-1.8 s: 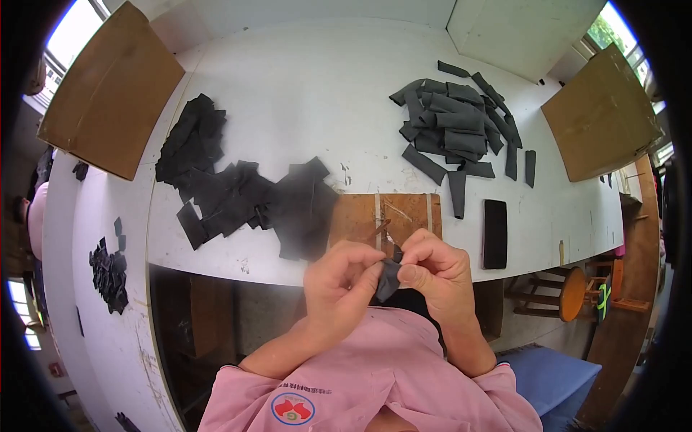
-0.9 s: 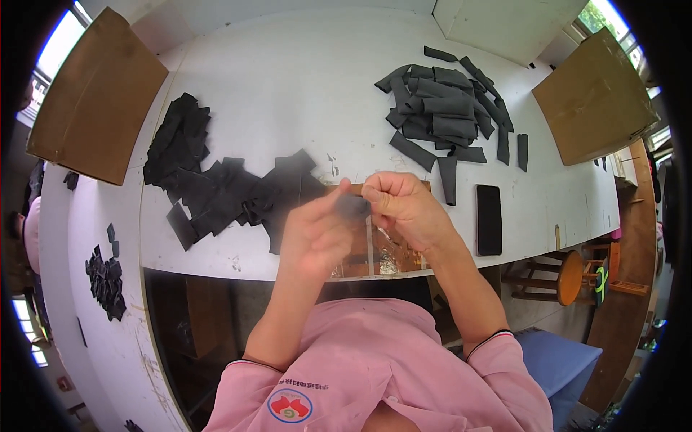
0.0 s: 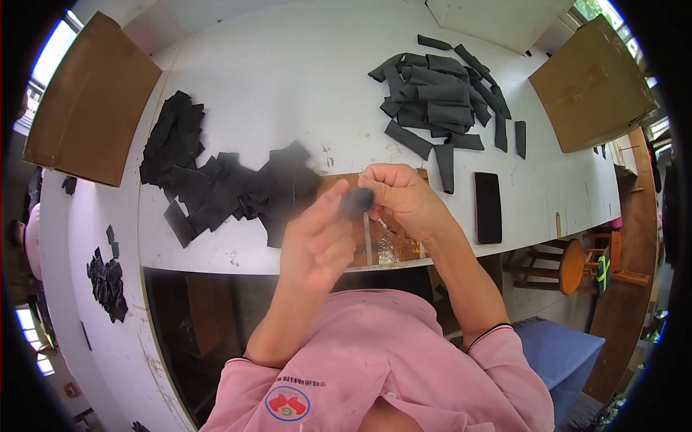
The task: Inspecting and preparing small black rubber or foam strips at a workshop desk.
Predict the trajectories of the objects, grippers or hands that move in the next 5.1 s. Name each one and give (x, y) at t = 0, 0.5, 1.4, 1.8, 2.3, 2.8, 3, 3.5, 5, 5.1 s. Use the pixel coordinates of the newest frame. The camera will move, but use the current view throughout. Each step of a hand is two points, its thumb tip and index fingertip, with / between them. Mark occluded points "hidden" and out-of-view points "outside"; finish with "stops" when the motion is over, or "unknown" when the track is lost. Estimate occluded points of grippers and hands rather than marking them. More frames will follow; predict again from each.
black fabric sleeve piece: (357, 202) (347, 202) (349, 205) (373, 212) (372, 211) (353, 207) (374, 211) (352, 211) (375, 212) (371, 212)
left hand: (327, 200)/(341, 182) (327, 195)/(336, 179) (343, 214)/(335, 215) (350, 212)/(346, 213) (356, 217)/(354, 211) (338, 212)/(336, 207) (350, 212)/(346, 212) (337, 214)/(337, 214) (372, 216)/(374, 197) (369, 214)/(368, 194)
right hand: (364, 177)/(366, 200) (354, 182)/(360, 199) (357, 217)/(372, 212) (360, 226)/(382, 218) (357, 224)/(376, 213) (358, 218)/(378, 216) (365, 222)/(383, 219) (356, 225)/(373, 223) (364, 229)/(367, 215) (362, 232)/(366, 218)

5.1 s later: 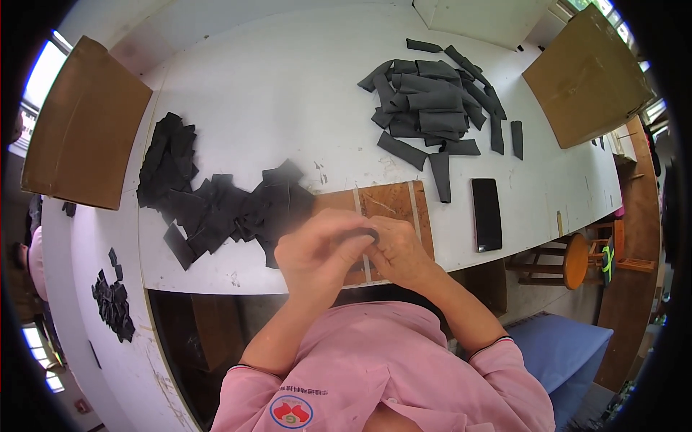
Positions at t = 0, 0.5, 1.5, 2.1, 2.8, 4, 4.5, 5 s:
black fabric sleeve piece: (364, 233) (357, 236) (359, 244) (352, 239) (363, 233) (338, 235) (366, 224) (365, 225)
left hand: (361, 237)/(358, 218) (363, 238)/(357, 226) (354, 246)/(335, 214) (349, 245)/(345, 230) (368, 238)/(368, 225) (307, 239)/(317, 216) (370, 233)/(369, 224) (375, 234)/(371, 220)

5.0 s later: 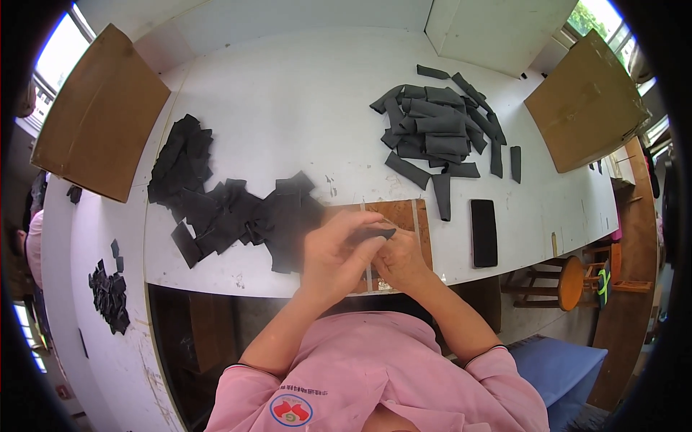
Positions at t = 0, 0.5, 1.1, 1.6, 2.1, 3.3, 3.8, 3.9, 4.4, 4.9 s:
black fabric sleeve piece: (373, 233) (369, 307) (382, 349) (388, 334) (388, 338) (392, 332) (386, 332) (386, 332) (377, 338) (381, 331)
left hand: (382, 241)/(379, 227) (361, 293)/(361, 285) (386, 321)/(382, 317) (385, 319)/(381, 316) (382, 316)/(383, 311) (386, 323)/(384, 319) (372, 318)/(379, 315) (376, 320)/(377, 315) (376, 315)/(377, 310) (374, 311)/(372, 314)
right hand: (359, 248)/(363, 238) (409, 298)/(416, 273) (395, 320)/(403, 317) (401, 300)/(397, 306) (397, 320)/(398, 316) (400, 318)/(401, 316) (389, 315)/(395, 316) (388, 319)/(394, 320) (391, 314)/(393, 314) (381, 313)/(389, 309)

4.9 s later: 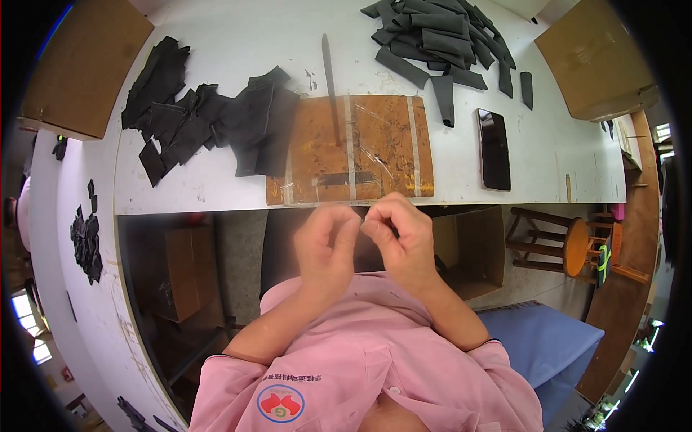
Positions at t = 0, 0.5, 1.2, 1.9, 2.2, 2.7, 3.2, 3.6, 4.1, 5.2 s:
black fabric sleeve piece: (364, 248) (362, 254) (364, 260) (385, 260) (372, 216) (377, 203) (382, 187) (393, 180) (388, 220) (392, 182)
left hand: (355, 219)/(353, 224) (359, 223)/(359, 224) (359, 225)/(363, 226) (369, 230)/(369, 232) (352, 213)/(354, 207) (332, 198)/(335, 199) (335, 202)/(338, 199) (354, 212)/(354, 220) (348, 204)/(353, 214) (351, 209)/(354, 220)
right hand: (365, 224)/(376, 218) (369, 220)/(375, 221) (374, 220)/(376, 223) (373, 219)/(371, 217) (376, 229)/(373, 210) (400, 212)/(401, 197) (382, 199)/(373, 204) (390, 189)/(382, 200) (354, 216)/(363, 203) (382, 192)/(373, 209)

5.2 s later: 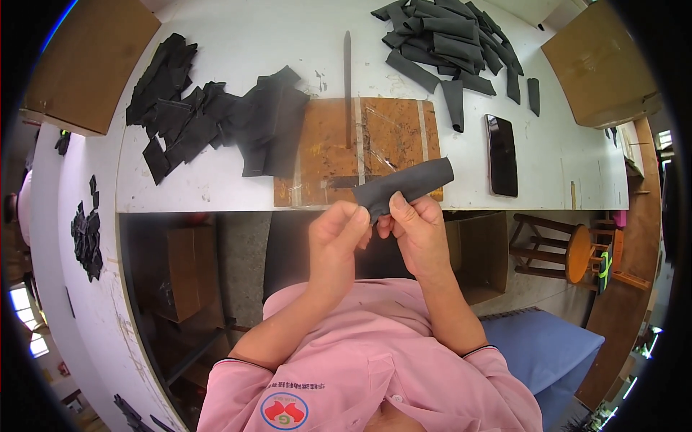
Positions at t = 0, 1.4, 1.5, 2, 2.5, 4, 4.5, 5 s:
black fabric sleeve piece: (403, 186) (419, 193) (418, 195) (417, 195) (423, 218) (424, 196) (416, 199) (414, 197)
left hand: (362, 212)/(365, 223) (354, 211)/(370, 220) (363, 211)/(376, 222) (374, 215)/(377, 224) (386, 219)/(388, 228) (368, 217)/(375, 226) (385, 226)/(387, 232) (362, 210)/(379, 220)
right hand: (394, 195)/(383, 213) (395, 201)/(388, 216) (399, 202)/(387, 215) (397, 202)/(390, 215) (400, 211)/(396, 210) (415, 201)/(401, 207) stops

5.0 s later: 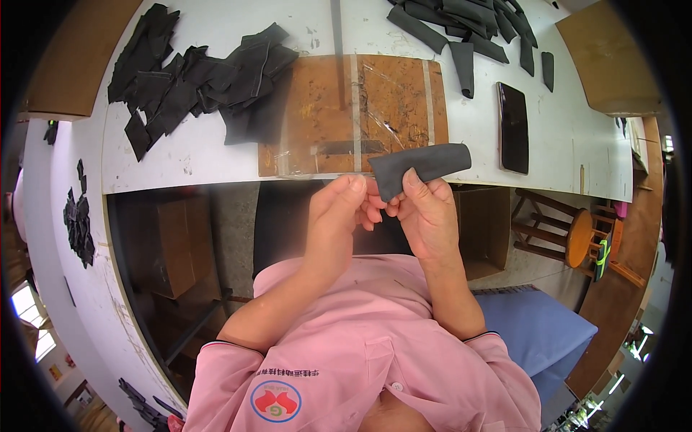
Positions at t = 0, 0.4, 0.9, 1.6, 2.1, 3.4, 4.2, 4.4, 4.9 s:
black fabric sleeve piece: (418, 167) (402, 168) (420, 185) (424, 241) (412, 267) (366, 225) (382, 209) (402, 161) hidden
left hand: (358, 181)/(377, 192) (362, 174)/(362, 170) (363, 190)/(374, 184) (398, 248)/(396, 236) (409, 246)/(406, 240) (371, 194)/(372, 192) (391, 209)/(394, 213) (357, 195)/(358, 205) (258, 97)/(247, 102)
right hand: (414, 170)/(397, 180) (405, 178)/(387, 181) (445, 179)/(437, 183) (420, 244)/(422, 228) (429, 245)/(424, 235) (403, 201)/(396, 190) (404, 176)/(401, 177) (448, 116)/(444, 115) (414, 123)/(409, 120)

